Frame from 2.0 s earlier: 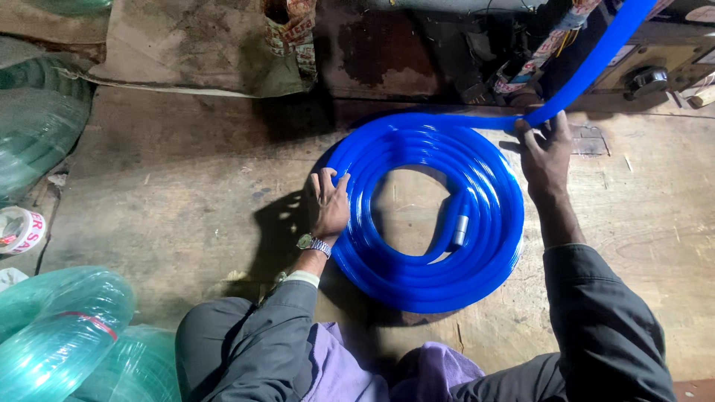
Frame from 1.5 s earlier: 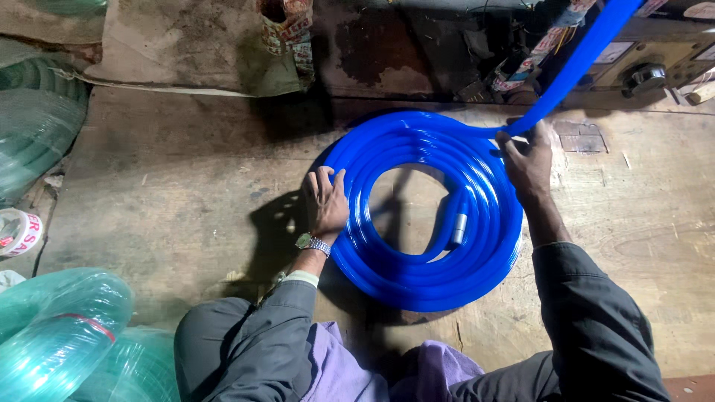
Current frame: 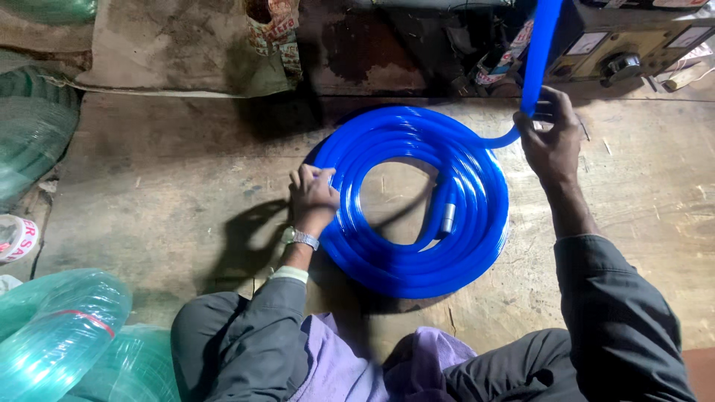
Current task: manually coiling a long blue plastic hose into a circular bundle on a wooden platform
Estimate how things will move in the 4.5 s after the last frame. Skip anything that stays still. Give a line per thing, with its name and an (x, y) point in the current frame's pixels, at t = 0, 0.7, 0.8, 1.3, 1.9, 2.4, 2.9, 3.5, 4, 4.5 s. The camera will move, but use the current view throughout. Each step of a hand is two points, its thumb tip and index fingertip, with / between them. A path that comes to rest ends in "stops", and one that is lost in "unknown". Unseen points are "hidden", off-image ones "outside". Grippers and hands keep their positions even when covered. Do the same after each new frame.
blue plastic hose: (406, 136) (414, 138) (412, 137) (412, 136) (412, 136) (417, 138) (449, 149) (461, 150) (446, 148) (436, 145)
left hand: (327, 191)/(333, 176) (340, 214)/(332, 196) (336, 204)/(332, 186) (332, 195)/(335, 176) (333, 196)/(335, 176) (354, 184)/(361, 175) (494, 130)/(474, 92) (459, 179)/(482, 171) (470, 217)/(466, 235) (461, 223)/(453, 244)
right hand: (517, 114)/(535, 92) (517, 155)/(539, 156) (512, 158)/(536, 158) (516, 170)/(540, 172) (496, 191)/(518, 187) (501, 216)/(511, 200) (476, 232)/(482, 216) (488, 231)/(502, 205) (508, 208)/(508, 206) (500, 210)/(509, 204)

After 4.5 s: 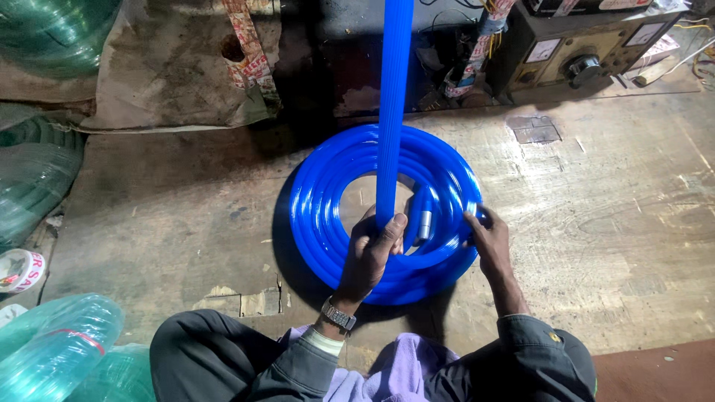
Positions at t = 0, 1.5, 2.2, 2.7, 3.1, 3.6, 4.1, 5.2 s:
left hand: (401, 216)/(397, 236) (374, 221)/(380, 237) (368, 224)/(370, 233) (361, 234)/(360, 223) (355, 227)/(355, 236) (341, 227)/(337, 229) (342, 231)/(331, 225) (325, 210)/(314, 199)
right hand: (464, 208)/(476, 202) (454, 226)/(463, 209) (417, 277)/(408, 255) (420, 272)/(416, 264) (421, 272)/(415, 265) (425, 275)/(412, 265) (404, 279)/(398, 269) (394, 284)/(392, 273)

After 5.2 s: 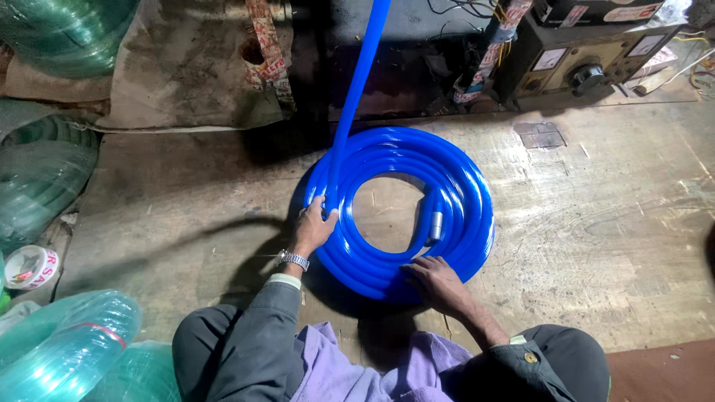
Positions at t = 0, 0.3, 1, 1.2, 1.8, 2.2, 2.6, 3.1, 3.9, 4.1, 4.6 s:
left hand: (336, 209)/(325, 198) (334, 211)/(324, 200) (332, 209)/(323, 192) (333, 212)/(323, 195) (333, 212)/(322, 195) (331, 212)/(326, 184) (332, 196)/(335, 178) (330, 198)/(336, 182) stops
right hand: (405, 281)/(402, 271) (404, 279)/(401, 271) (379, 270)/(376, 258) (379, 273)/(375, 261) (384, 275)/(382, 263) (399, 278)/(402, 270) (403, 136)/(403, 118) (408, 45)/(415, 24) (460, 102)/(475, 87) (455, 117)/(469, 104) (452, 133)/(467, 119)

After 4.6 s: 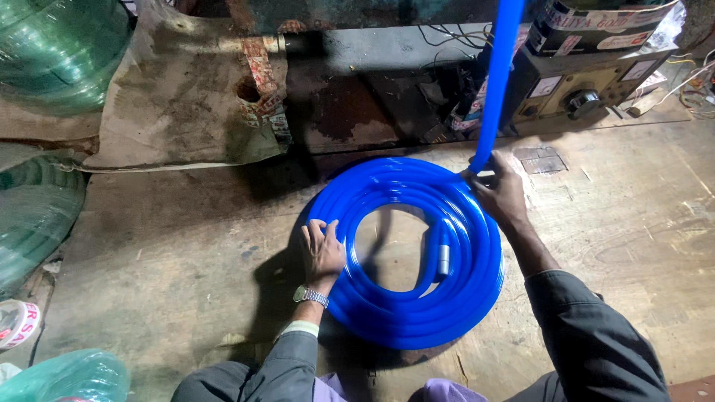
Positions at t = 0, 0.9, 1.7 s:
left hand: (334, 242)/(337, 225) (334, 243)/(335, 222) (308, 228)/(314, 208)
right hand: (462, 173)/(476, 158) (460, 186)/(475, 176) (468, 194)/(480, 182)

